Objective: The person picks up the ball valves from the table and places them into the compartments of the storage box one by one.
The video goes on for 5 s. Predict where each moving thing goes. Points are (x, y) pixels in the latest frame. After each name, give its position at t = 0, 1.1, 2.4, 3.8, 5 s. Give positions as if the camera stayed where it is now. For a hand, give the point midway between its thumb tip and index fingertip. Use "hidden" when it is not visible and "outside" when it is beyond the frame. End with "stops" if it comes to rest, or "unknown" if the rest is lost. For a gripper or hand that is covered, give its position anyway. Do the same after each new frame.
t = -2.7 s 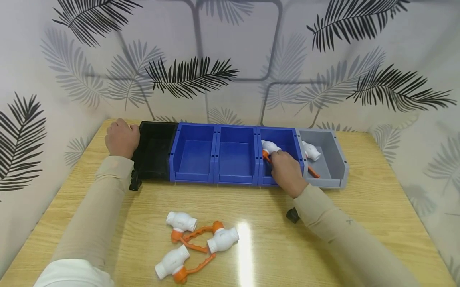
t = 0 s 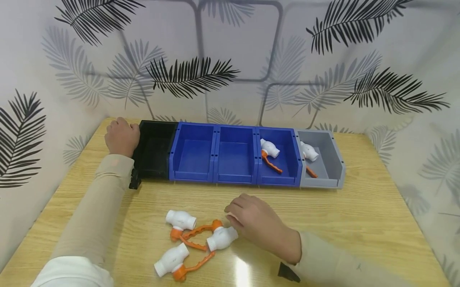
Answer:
white ball valve with orange handle: (174, 263) (174, 263) (174, 263) (173, 251) (223, 178)
right hand: (229, 209) (206, 261) (202, 270) (201, 262) (236, 197)

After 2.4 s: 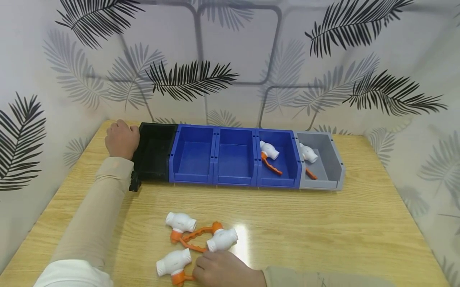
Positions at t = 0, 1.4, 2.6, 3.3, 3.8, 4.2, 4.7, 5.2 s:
white ball valve with orange handle: (175, 266) (173, 254) (222, 181) (233, 157) (235, 150) (232, 149) stops
right hand: (203, 273) (201, 265) (236, 199) (239, 178) (237, 169) (235, 165) (233, 164) (233, 161)

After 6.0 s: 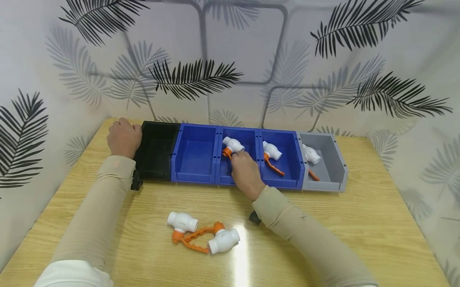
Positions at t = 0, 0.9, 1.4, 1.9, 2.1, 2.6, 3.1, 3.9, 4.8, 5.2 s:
right hand: (235, 161) (235, 161) (236, 162) (236, 163) (235, 163) (235, 164) (244, 156) (313, 139) (331, 137) (330, 138)

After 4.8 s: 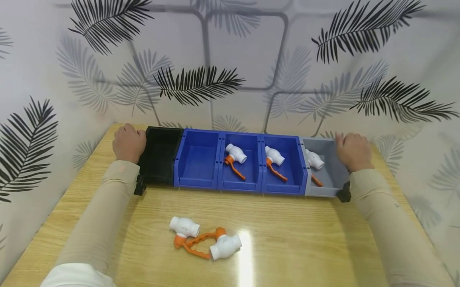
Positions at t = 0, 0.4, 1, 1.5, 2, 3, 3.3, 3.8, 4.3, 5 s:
left hand: (144, 135) (143, 135) (144, 135) (144, 134) (149, 133) (200, 240) (205, 248) (203, 246) (204, 249) (191, 253)

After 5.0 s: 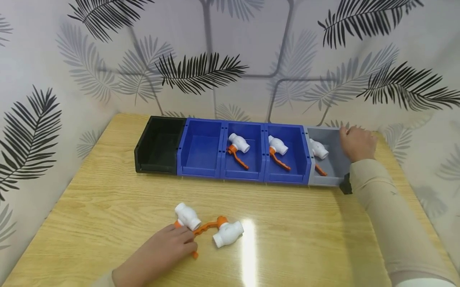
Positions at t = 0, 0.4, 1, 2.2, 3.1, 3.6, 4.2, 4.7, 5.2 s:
white ball valve with orange handle: (186, 218) (186, 218) (186, 216) (184, 211) (192, 188) (201, 171) (200, 156) (201, 149) (201, 142)
left hand: (194, 240) (195, 242) (197, 238) (195, 229) (199, 211) (205, 197) (203, 180) (205, 171) (208, 163)

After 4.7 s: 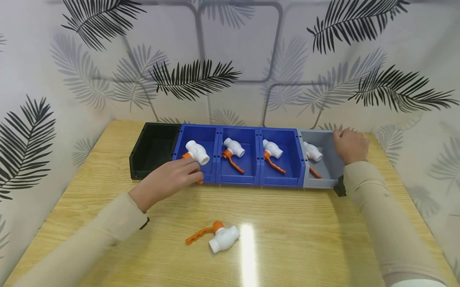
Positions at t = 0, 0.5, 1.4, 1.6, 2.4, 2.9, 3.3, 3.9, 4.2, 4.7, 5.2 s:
left hand: (200, 176) (203, 168) (203, 166) (204, 165) (206, 162) (205, 163) (206, 162) (205, 161) (199, 161) (187, 188) (199, 219)

